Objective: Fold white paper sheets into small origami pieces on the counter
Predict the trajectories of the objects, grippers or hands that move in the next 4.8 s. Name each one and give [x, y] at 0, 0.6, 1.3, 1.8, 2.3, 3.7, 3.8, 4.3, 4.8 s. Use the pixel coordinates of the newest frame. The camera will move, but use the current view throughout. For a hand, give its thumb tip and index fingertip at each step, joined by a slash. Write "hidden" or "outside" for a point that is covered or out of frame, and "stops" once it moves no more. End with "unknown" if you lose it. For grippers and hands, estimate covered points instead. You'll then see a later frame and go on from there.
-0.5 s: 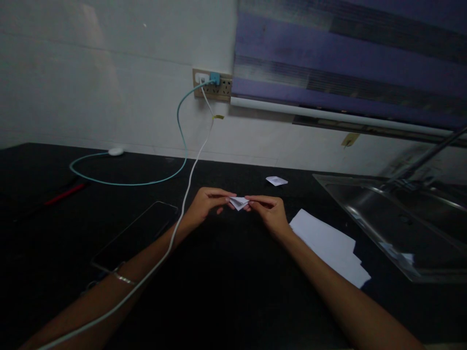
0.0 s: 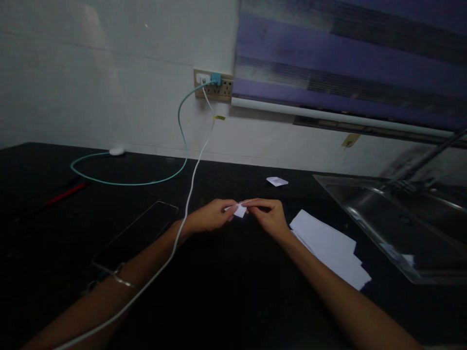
left hand: [239, 208]/[238, 217] [240, 212]/[241, 218] [239, 205]/[235, 218] [236, 209]/[234, 216] [245, 212]/[250, 207] [239, 207]/[242, 209] [240, 206]/[244, 206] [243, 197]/[244, 221] [242, 208]/[244, 217]
right hand: [249, 207]/[243, 206] [241, 209]/[241, 204] [244, 205]/[244, 197] [245, 204]/[251, 205] [241, 210]/[241, 213] [241, 215]/[242, 216] [245, 212]/[244, 214] [245, 215]/[246, 217] [246, 209]/[240, 207]

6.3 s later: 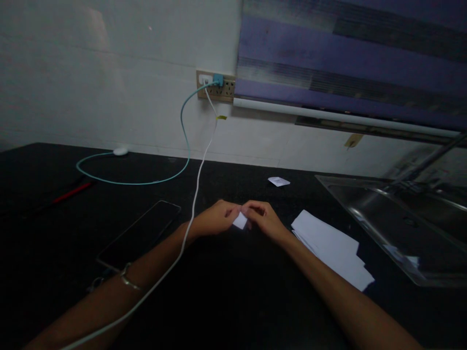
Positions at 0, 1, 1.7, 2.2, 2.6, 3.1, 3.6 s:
small white origami boat: [240, 220] [242, 195] [240, 200] [241, 205] [243, 204] [242, 209] [240, 214]
left hand: [241, 209]/[236, 222] [233, 188]/[236, 195] [241, 199]/[243, 203] [241, 204]/[237, 214] [238, 198]/[237, 222] [237, 204]/[238, 214] [241, 208]/[235, 222]
right hand: [242, 211]/[241, 218] [256, 195]/[255, 201] [253, 198]/[254, 199] [247, 205]/[246, 204] [248, 205]/[247, 204] [246, 210]/[244, 204] [247, 215]/[242, 214]

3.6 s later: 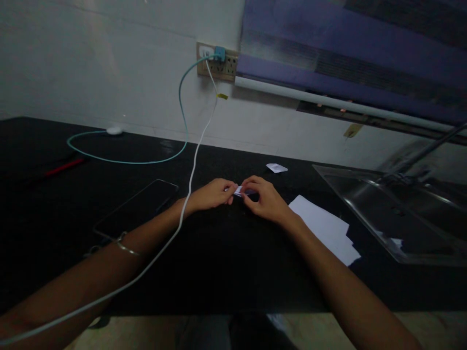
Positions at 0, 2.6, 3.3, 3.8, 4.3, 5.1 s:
small white origami boat: [239, 192] [279, 171] stops
white paper sheet: [318, 222] [324, 235] [246, 187] [237, 207] [246, 202] [241, 193]
left hand: [239, 188]/[233, 202] [243, 190]/[241, 202] [224, 161]/[246, 185] [240, 173]/[250, 195] [251, 186]/[255, 196] [244, 181]/[242, 184]
right hand: [245, 195]/[240, 194] [308, 220]/[315, 231] [262, 170]/[258, 178] [240, 182]/[235, 183] [252, 179]/[251, 167] [248, 179]/[247, 176]

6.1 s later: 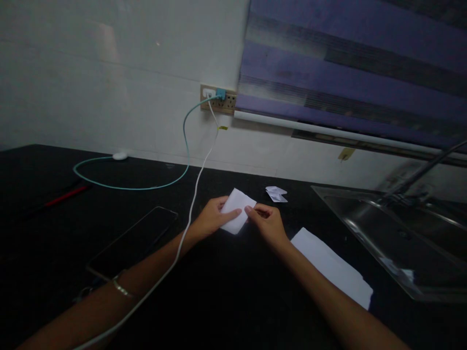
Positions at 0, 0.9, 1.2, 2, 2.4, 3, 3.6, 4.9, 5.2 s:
left hand: [243, 211]/[242, 206] [241, 208]/[239, 210] [241, 208]/[239, 210] [238, 206]/[227, 226] [237, 207]/[231, 221] [233, 202]/[227, 225] [233, 205]/[233, 212] [239, 215]/[238, 224] [240, 215]/[236, 225]

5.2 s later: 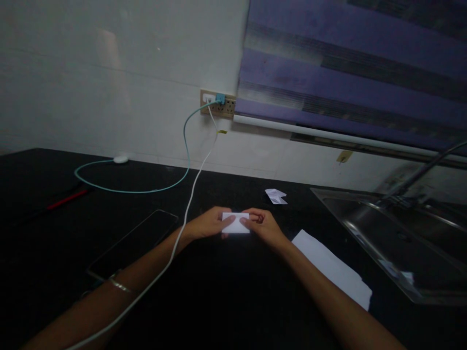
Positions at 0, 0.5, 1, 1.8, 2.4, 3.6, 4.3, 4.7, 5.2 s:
white paper sheet: [236, 223] [236, 225] [236, 229] [242, 220] [238, 217] [243, 221] [244, 224] stops
left hand: [240, 218]/[235, 228] [241, 221]/[235, 229] [238, 220]/[236, 231] [238, 210]/[236, 229] [236, 213]/[238, 220] [238, 217]/[242, 221] [240, 218]/[243, 223] [243, 218]/[246, 224] [245, 218]/[242, 228]
right hand: [242, 220]/[240, 217] [240, 222]/[239, 222] [240, 220]/[237, 226] [236, 231]/[241, 207] [241, 228]/[238, 222] [251, 216]/[245, 217] [251, 214]/[246, 216] [252, 213]/[248, 214] [252, 212]/[250, 213]

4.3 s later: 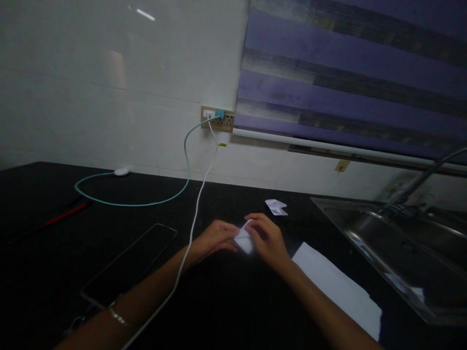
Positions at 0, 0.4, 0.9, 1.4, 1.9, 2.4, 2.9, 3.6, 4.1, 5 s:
white paper sheet: [244, 238] [247, 238] [248, 237] [246, 235] [248, 230] [250, 230] [241, 230] [240, 233] [240, 234] [238, 237]
left hand: [240, 232]/[243, 237] [244, 232]/[247, 238] [245, 232]/[243, 242] [241, 228]/[240, 239] [240, 226]/[239, 239] [241, 227]/[235, 244] [233, 212]/[237, 230] [235, 224]/[239, 235] [240, 226]/[235, 241] [238, 227]/[239, 233]
right hand: [252, 228]/[247, 229] [253, 227]/[249, 227] [252, 225]/[250, 226] [251, 223]/[253, 224] [244, 227]/[248, 223] [247, 226]/[247, 224] [250, 229]/[243, 226] [253, 240]/[235, 226] [249, 225]/[246, 220] [248, 237]/[237, 229]

